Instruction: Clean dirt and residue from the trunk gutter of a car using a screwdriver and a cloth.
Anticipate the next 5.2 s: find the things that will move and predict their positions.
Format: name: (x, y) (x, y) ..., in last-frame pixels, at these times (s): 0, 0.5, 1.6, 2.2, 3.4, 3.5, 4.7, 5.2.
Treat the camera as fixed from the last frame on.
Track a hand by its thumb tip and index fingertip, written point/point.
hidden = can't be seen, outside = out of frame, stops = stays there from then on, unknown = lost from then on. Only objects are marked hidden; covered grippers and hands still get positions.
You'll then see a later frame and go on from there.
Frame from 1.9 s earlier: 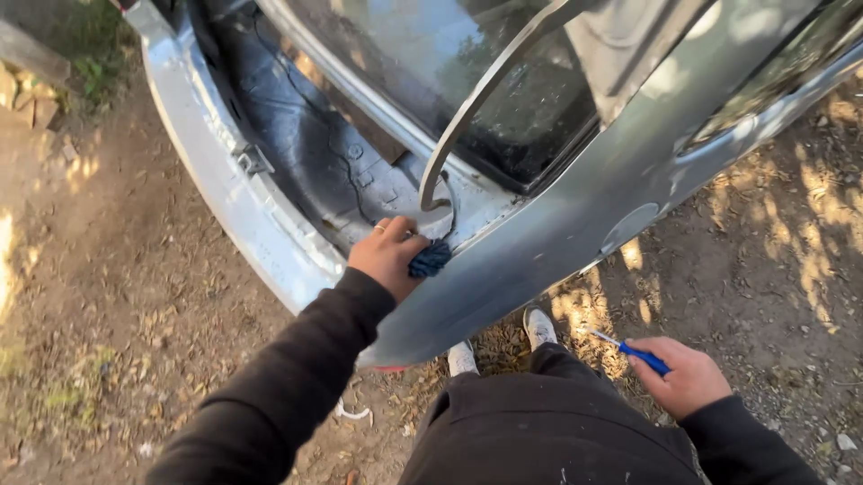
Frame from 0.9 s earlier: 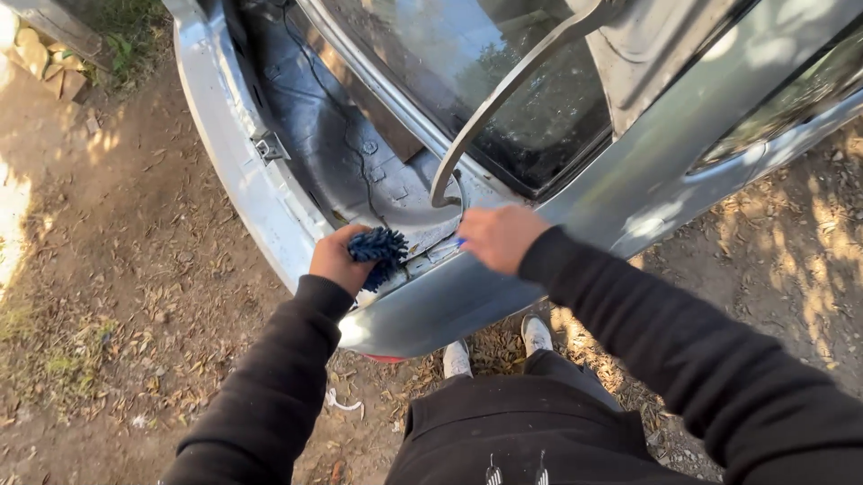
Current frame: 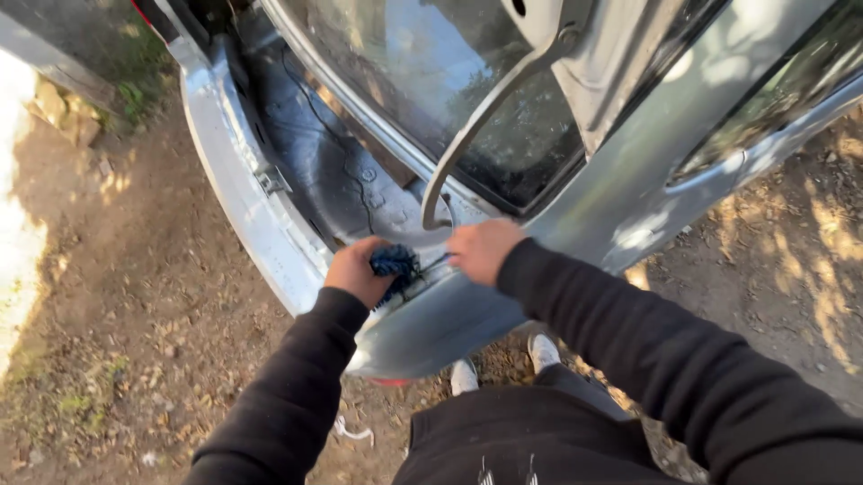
blue shaggy microfiber cloth: (394, 265) (407, 265) (479, 240) (430, 275) (375, 256) (385, 262) (378, 266) (377, 262)
blue-handled screwdriver: (444, 257) (436, 256) (577, 279) (604, 285) (551, 275) (489, 270) (420, 266) (453, 258)
left hand: (391, 275)/(388, 249) (401, 280)/(402, 254) (462, 243)/(474, 226) (424, 269)/(436, 258) (368, 259)/(372, 238) (384, 267)/(382, 245) (378, 270)/(374, 250) (376, 263)/(372, 248)
right hand: (456, 257)/(467, 252) (446, 262)/(458, 251) (576, 286)/(585, 281) (600, 291)/(612, 288) (546, 282)/(557, 273) (493, 280)/(497, 269) (446, 273)/(447, 269) (451, 267)/(456, 260)

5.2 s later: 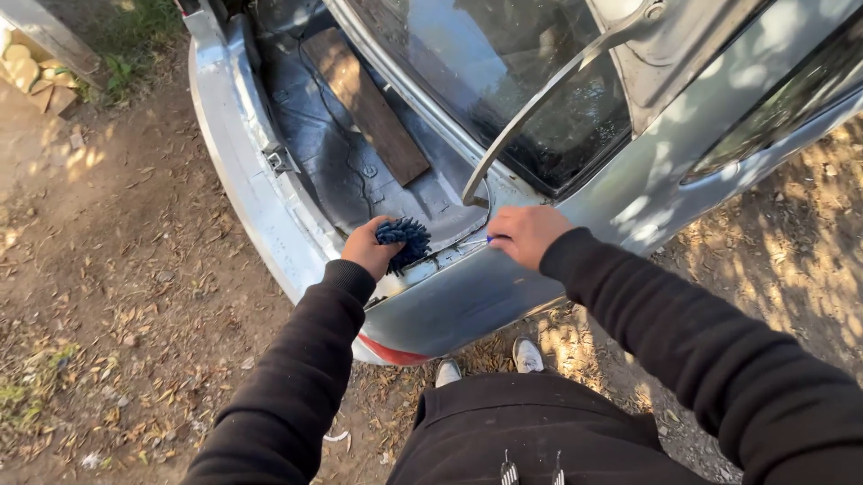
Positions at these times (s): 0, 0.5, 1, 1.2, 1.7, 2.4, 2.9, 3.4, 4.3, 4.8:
blue shaggy microfiber cloth: (403, 241) (403, 238) (405, 240) (404, 239) (409, 242) (408, 242) (405, 241) (403, 236) (491, 235) (441, 244)
blue-handled screwdriver: (489, 238) (457, 244) (456, 247) (447, 254) (454, 249) (478, 248) (462, 260) (459, 242) (583, 192) (664, 213)
left hand: (403, 243)/(399, 227) (404, 242)/(398, 225) (404, 243)/(397, 226) (404, 242)/(398, 227) (405, 241)/(401, 225) (405, 238)/(401, 228) (403, 237)/(400, 227) (402, 236)/(401, 229) (471, 244)/(491, 232) (440, 255)/(452, 240)
right hand: (487, 247)/(491, 241) (460, 248)/(469, 242) (463, 257)/(470, 251) (458, 260)/(466, 254) (461, 255)/(472, 251) (470, 252)/(482, 247) (467, 259)/(477, 253) (474, 252)/(479, 249) (573, 205)/(586, 201) (658, 220)/(673, 216)

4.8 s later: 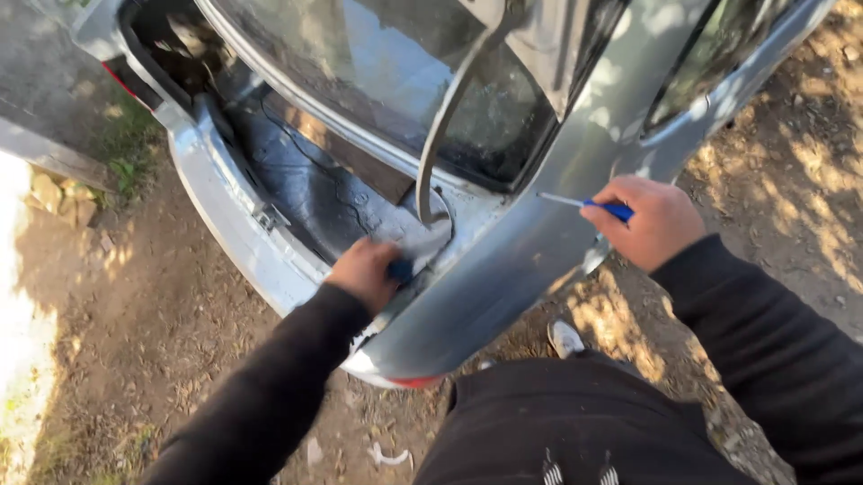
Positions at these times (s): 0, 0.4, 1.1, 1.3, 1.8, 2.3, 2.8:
blue shaggy microfiber cloth: (399, 269) (402, 294) (305, 279) (310, 263) (336, 300) (359, 303) (330, 293)
blue-handled screwdriver: (589, 205) (585, 220) (608, 245) (551, 248) (558, 247) (574, 248) (466, 273)
left hand: (400, 280)/(409, 263) (386, 310)/(413, 289) (295, 269)/(306, 239) (318, 262)/(315, 236) (344, 297)/(349, 288) (346, 286)/(350, 273) (307, 293)/(322, 261)
right hand: (584, 214)/(599, 206) (582, 229)/(598, 221) (603, 259)/(615, 242) (548, 264)/(560, 245) (556, 259)/(562, 242) (577, 258)/(581, 243) (475, 280)/(472, 266)

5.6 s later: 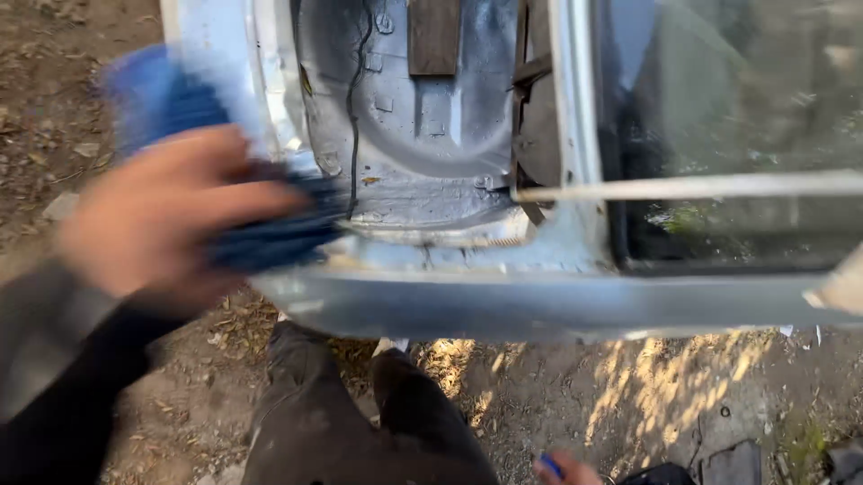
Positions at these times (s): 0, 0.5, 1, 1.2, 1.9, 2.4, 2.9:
blue shaggy microfiber cloth: (236, 175) (390, 250) (391, 249) (428, 271) (414, 268) (408, 251) (430, 265)
blue-handled screwdriver: (550, 465) (550, 440) (537, 450) (526, 464) (544, 454) (552, 437) (542, 450)
left hand: (259, 249)/(286, 197) (392, 270)/(398, 270) (408, 272)/(415, 279) (413, 270)/(411, 276) (395, 273)/(399, 274) (385, 254)/(409, 260) (429, 244)/(424, 234)
right hand: (540, 462)/(547, 460) (542, 445)/(548, 447) (527, 458)/(535, 461) (523, 472)/(532, 475) (535, 467)/(546, 474) (545, 446)/(553, 449) (533, 456)/(540, 461)

